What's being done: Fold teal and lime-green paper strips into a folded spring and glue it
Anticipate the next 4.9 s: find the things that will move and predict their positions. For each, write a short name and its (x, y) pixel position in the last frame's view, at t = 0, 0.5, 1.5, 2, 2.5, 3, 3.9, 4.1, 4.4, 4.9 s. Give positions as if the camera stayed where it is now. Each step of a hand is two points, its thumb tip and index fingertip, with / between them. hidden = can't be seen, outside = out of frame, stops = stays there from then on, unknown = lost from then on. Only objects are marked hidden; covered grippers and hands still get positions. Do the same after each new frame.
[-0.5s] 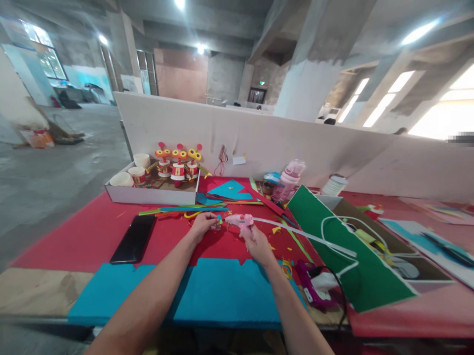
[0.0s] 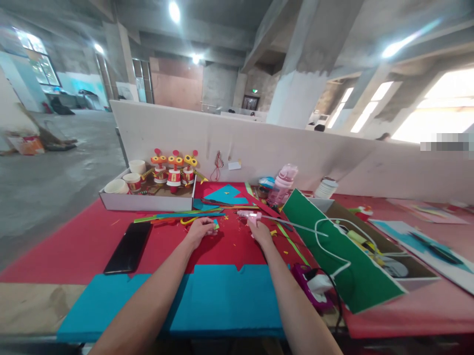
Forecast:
left hand: (218, 224)/(214, 224) (218, 224)/(214, 224) (219, 224)/(216, 224) (220, 225)/(222, 224) (219, 227)/(227, 225) (217, 221)/(218, 217) (221, 226)/(221, 224) stops
right hand: (249, 220)/(249, 227) (236, 215)/(235, 220) (220, 226)/(221, 223) (222, 225)/(223, 224) (227, 222)/(226, 224) (224, 223)/(224, 221) stops

